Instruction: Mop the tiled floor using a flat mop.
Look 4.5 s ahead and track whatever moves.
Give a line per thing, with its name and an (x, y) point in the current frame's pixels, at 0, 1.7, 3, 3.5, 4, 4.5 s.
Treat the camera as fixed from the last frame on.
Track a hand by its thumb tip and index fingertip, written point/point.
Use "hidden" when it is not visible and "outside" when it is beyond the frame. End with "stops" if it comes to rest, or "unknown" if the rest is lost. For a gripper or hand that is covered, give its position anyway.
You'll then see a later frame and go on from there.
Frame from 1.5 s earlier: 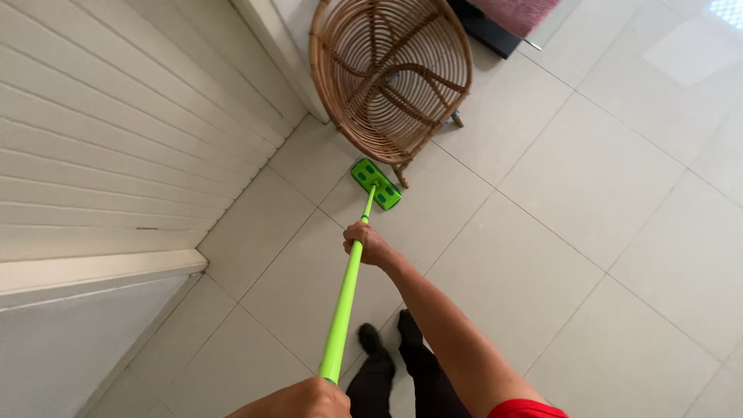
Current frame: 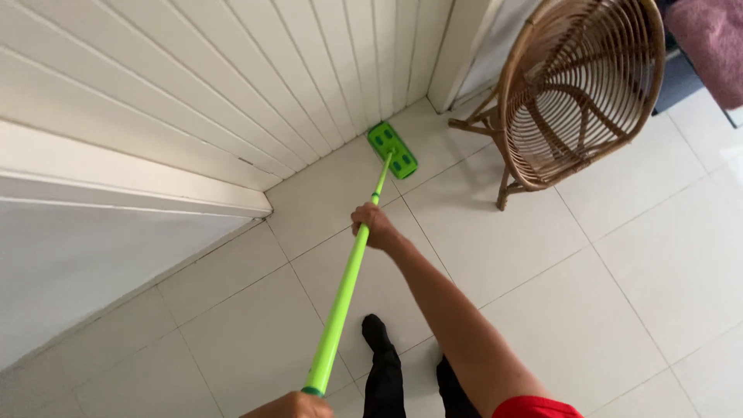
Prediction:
green flat mop: (358, 251) (302, 279) (436, 289) (503, 341) (572, 405) outside
right hand: (354, 224)/(360, 227) (315, 257)/(319, 253) (418, 259)/(425, 260) (464, 304)/(472, 306) (515, 348)/(520, 351) (550, 385)/(556, 398)

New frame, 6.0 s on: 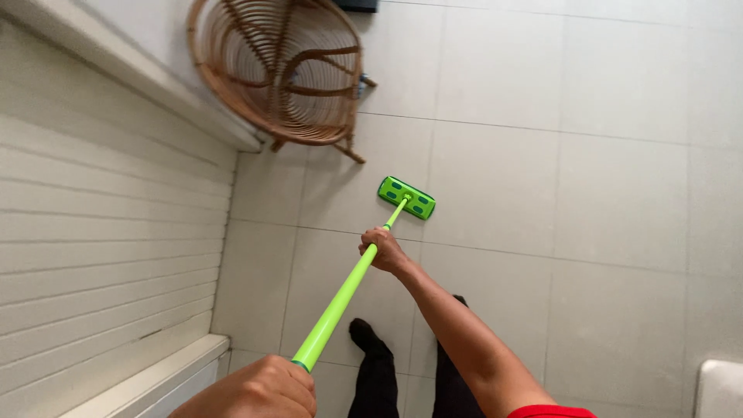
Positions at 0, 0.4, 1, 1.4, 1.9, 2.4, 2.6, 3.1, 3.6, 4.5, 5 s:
green flat mop: (363, 264) (281, 272) (222, 292) (210, 309) (252, 322) (329, 328) (356, 324) (427, 312) (473, 308) (521, 315) (477, 329)
left hand: outside outside outside outside outside outside outside outside outside (508, 379)/(504, 398) outside
right hand: (361, 248)/(372, 250) (292, 252)/(302, 253) (237, 270)/(245, 266) (224, 295)/(232, 285) (272, 299)/(277, 295) (345, 302)/(347, 300) (367, 297)/(369, 296) (424, 290)/(429, 290) (462, 282)/(466, 284) (495, 289)/(499, 282) (453, 289)/(468, 295)

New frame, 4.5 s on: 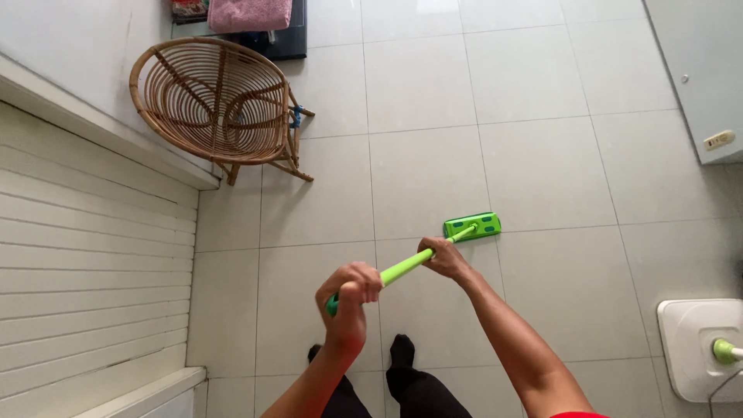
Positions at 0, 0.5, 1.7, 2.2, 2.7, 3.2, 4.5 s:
green flat mop: (416, 260) (380, 279) (167, 339) (113, 359) (102, 370) (114, 374) (276, 331)
left hand: (355, 279)/(360, 299) (318, 328)/(306, 339) outside outside outside outside outside
right hand: (418, 258)/(421, 252) (386, 268)/(399, 271) (213, 314)/(223, 314) (160, 336)/(174, 332) (151, 353)/(162, 343) (167, 356)/(178, 346) (314, 313)/(315, 314)

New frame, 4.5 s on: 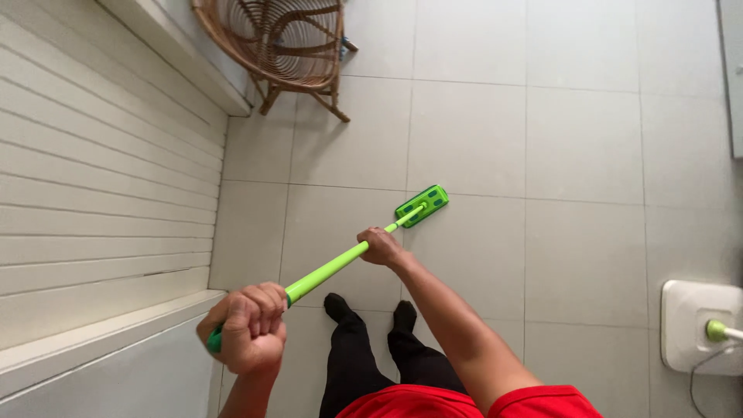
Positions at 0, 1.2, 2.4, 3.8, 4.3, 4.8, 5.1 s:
green flat mop: (351, 254) (470, 253) (370, 290) (162, 338) (143, 365) (182, 380) (223, 373)
left hand: (245, 306)/(248, 332) (457, 279)/(440, 298) (319, 414)/(285, 400) outside outside outside outside
right hand: (363, 248)/(365, 249) (456, 243)/(464, 247) (367, 269)/(379, 271) (198, 311)/(206, 310) (183, 342)/(191, 330) (218, 347)/(227, 340) (258, 339)/(261, 337)

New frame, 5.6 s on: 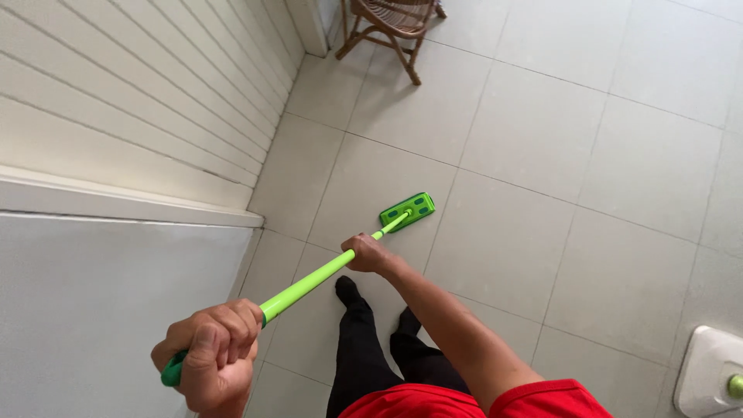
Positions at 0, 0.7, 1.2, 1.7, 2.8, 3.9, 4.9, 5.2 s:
green flat mop: (338, 264) (405, 259) (465, 262) (502, 276) (387, 282) (214, 275) (205, 314) (217, 329)
left hand: (215, 325)/(208, 362) (327, 305)/(312, 331) (424, 282)/(410, 304) (498, 306)/(474, 313) (315, 393)/(292, 373) outside outside outside
right hand: (348, 257)/(354, 256) (404, 254)/(409, 255) (453, 256)/(455, 259) (485, 267)/(488, 270) (381, 260)/(393, 265) (238, 254)/(248, 254) (238, 295)/(244, 291) (249, 310)/(254, 307)

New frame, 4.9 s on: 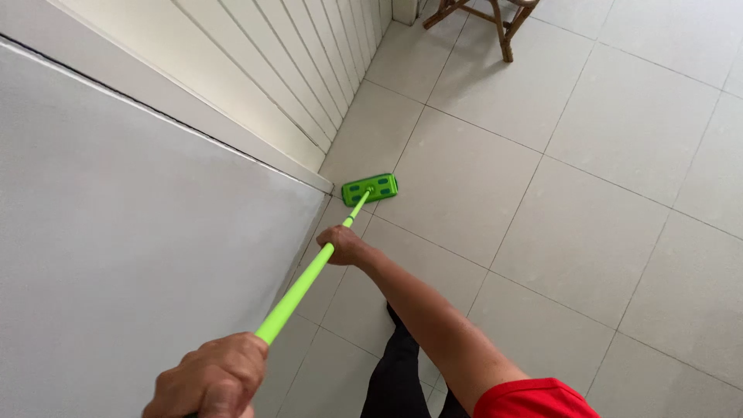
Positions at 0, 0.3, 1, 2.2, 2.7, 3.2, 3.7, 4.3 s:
green flat mop: (320, 260) (331, 277) (407, 298) (552, 323) (605, 344) (580, 319) (666, 312) (474, 266)
left hand: (238, 376)/(210, 412) (211, 393)/outside (297, 394)/outside (509, 353)/(493, 372) (602, 368)/(578, 381) outside (479, 283)/(470, 289) (393, 284)/(401, 281)
right hand: (324, 253)/(331, 250) (336, 268)/(343, 266) (401, 284)/(409, 285) (523, 309)/(525, 311) (573, 328)/(571, 331) (588, 321)/(591, 322) (590, 303)/(590, 314) (514, 287)/(495, 261)

